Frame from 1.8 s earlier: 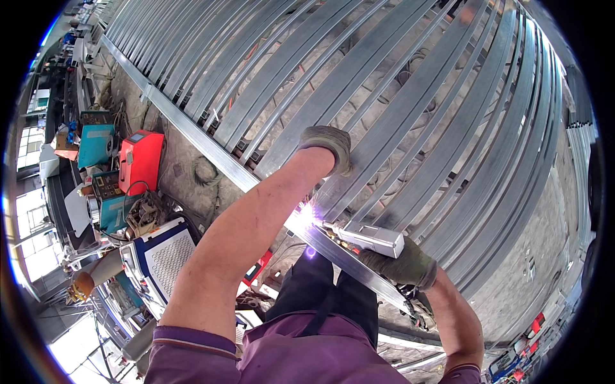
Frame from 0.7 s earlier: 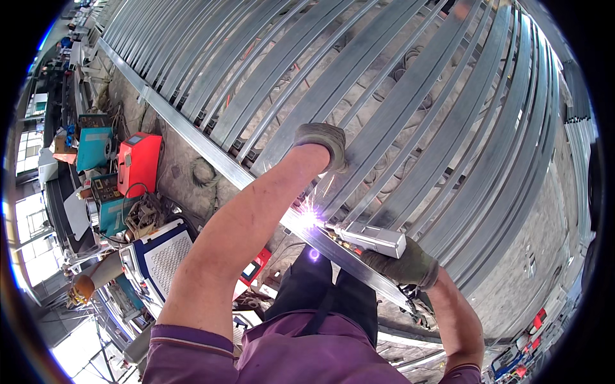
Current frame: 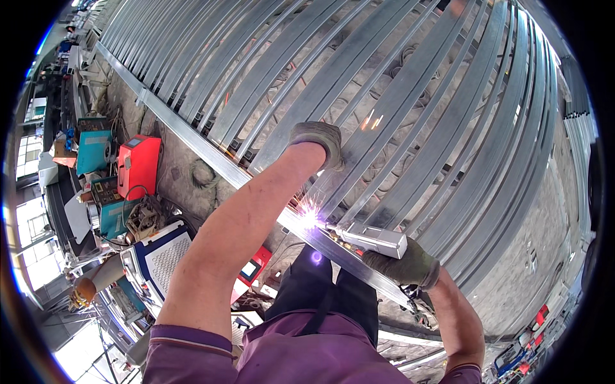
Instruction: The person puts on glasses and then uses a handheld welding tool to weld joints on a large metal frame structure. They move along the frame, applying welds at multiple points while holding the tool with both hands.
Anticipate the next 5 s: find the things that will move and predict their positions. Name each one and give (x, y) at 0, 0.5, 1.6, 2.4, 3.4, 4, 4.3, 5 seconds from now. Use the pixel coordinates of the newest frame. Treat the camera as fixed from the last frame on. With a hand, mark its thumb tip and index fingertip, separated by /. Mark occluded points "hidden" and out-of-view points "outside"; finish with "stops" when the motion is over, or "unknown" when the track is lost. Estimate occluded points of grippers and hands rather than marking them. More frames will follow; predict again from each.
silver handheld laser welding gun: (372, 239) (375, 241) (380, 247) (378, 254) (405, 252) (386, 233) (364, 225) (342, 215)
left hand: (339, 162)/(322, 147) (340, 164)/(323, 148) (341, 164)/(322, 148) (318, 140)/(301, 137) (323, 151)/(304, 150) (326, 147)/(310, 144) (327, 146)/(312, 141) (328, 149)/(317, 142)
right hand: (365, 261)/(363, 242) (368, 262)/(366, 245) (374, 267)/(371, 250) (371, 277)/(373, 261) (393, 276)/(396, 259) (374, 258)/(375, 239) (354, 248)/(355, 230) (336, 239)/(335, 222)

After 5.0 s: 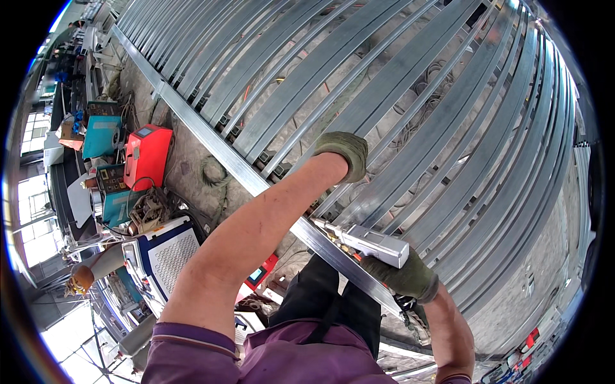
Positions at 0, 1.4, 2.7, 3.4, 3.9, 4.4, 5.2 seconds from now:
silver handheld laser welding gun: (371, 243) (371, 243) (381, 269) (369, 286) (372, 284) (375, 282) (361, 280)
left hand: (360, 171)/(348, 161) (357, 170)/(348, 160) (359, 167)/(349, 160) (256, 134)/(245, 120) (258, 132)/(246, 122) (256, 131)/(245, 123) (266, 141)/(252, 123)
right hand: (364, 267)/(363, 249) (364, 267)/(362, 248) (369, 290)/(375, 273) (361, 301)/(373, 289) (359, 302)/(373, 289) (361, 298)/(375, 289) (339, 302)/(354, 286)

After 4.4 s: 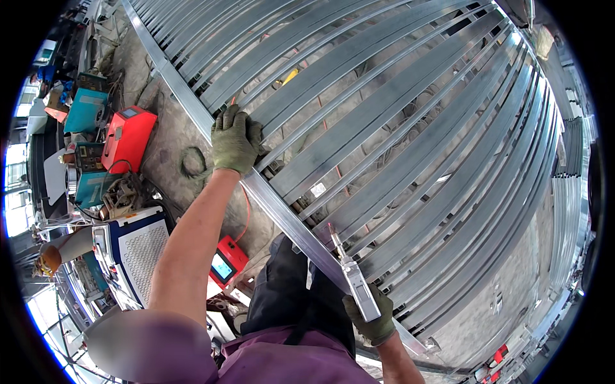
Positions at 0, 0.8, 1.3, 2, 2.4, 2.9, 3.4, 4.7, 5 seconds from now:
silver handheld laser welding gun: (357, 284) (349, 280) (362, 256) (331, 206) (328, 204) (326, 206) (325, 207) (328, 211) (328, 212)
left hand: (255, 125)/(245, 115) (263, 136)/(252, 116) (308, 161)/(294, 159) (308, 166)/(295, 157) stops
right hand: (344, 300)/(357, 291) (327, 301)/(341, 286) (346, 277)/(353, 261) (324, 229)/(322, 216) (320, 225)/(317, 209) (319, 227)/(317, 211) (319, 228)/(318, 214) (320, 233)/(320, 220) (321, 233)/(321, 220)

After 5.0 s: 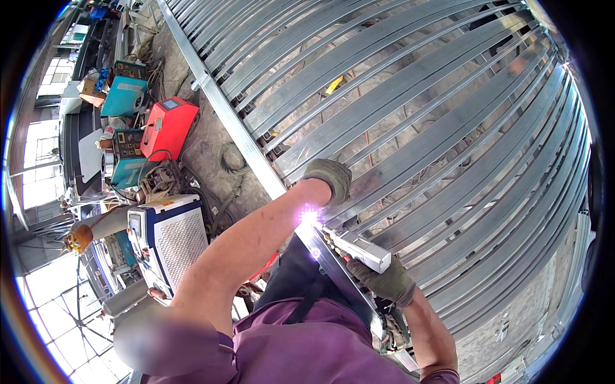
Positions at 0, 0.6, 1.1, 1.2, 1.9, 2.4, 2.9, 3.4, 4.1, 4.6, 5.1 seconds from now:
silver handheld laser welding gun: (359, 249) (362, 250) (364, 252) (364, 252) (366, 255) (367, 257) (368, 259) (368, 261) (369, 266) (376, 275) (367, 251)
left hand: (346, 198)/(335, 184) (346, 198)/(336, 183) (347, 192)/(338, 182) (349, 188)/(342, 182) (344, 186)/(343, 185) (342, 187)/(341, 186) (342, 187)/(342, 186) (342, 186)/(343, 186) (344, 185)/(342, 186) (343, 161)/(325, 154) (341, 166)/(330, 158)
right hand: (350, 269)/(352, 254) (351, 270)/(353, 257) (353, 272)/(352, 259) (354, 273)/(353, 259) (355, 276)/(355, 260) (361, 273)/(358, 260) (356, 277)/(357, 262) (357, 278)/(357, 264) (359, 287)/(363, 275) (362, 293)/(368, 278) (349, 273)/(356, 257)

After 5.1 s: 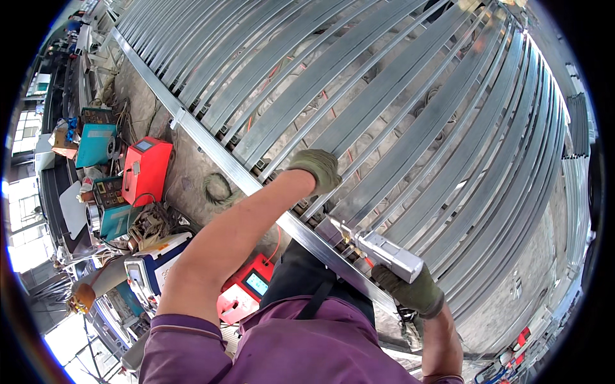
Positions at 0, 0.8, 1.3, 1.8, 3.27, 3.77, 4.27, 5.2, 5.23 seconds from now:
silver handheld laser welding gun: (385, 253) (351, 237) (349, 238) (350, 241) (355, 246) (347, 243) (353, 214) (319, 210) (319, 210)
left hand: (338, 179)/(325, 173) (330, 186)/(330, 181) (331, 186)/(331, 181) (332, 188)/(331, 180) (334, 189)/(330, 182) (316, 154)/(305, 150) (315, 158)/(306, 155) stops
right hand: (374, 278)/(376, 261) (348, 256)/(343, 240) (344, 261)/(342, 244) (346, 259)/(342, 247) (350, 266)/(347, 253) (336, 266)/(339, 249) (346, 237)/(346, 221) (314, 229)/(314, 216) (314, 230)/(314, 216)

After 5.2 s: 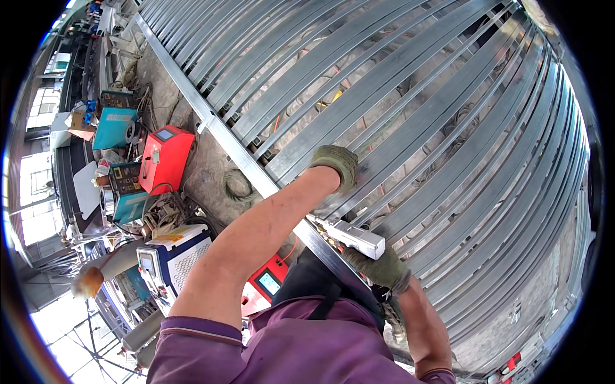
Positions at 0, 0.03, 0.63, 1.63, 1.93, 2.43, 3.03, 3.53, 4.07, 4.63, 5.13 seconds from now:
silver handheld laser welding gun: (352, 236) (352, 236) (352, 237) (356, 241) (356, 241) (358, 243) (361, 244) (362, 245) (364, 248) (367, 251) (369, 253)
right hand: (345, 257)/(346, 241) (345, 257)/(345, 241) (346, 257)/(347, 241) (348, 260)/(348, 245) (349, 260)/(349, 245) (351, 261)/(349, 247) (354, 265)/(351, 249) (365, 258)/(355, 245) (366, 261)/(357, 249) (360, 270)/(358, 253) (361, 274)/(361, 256)

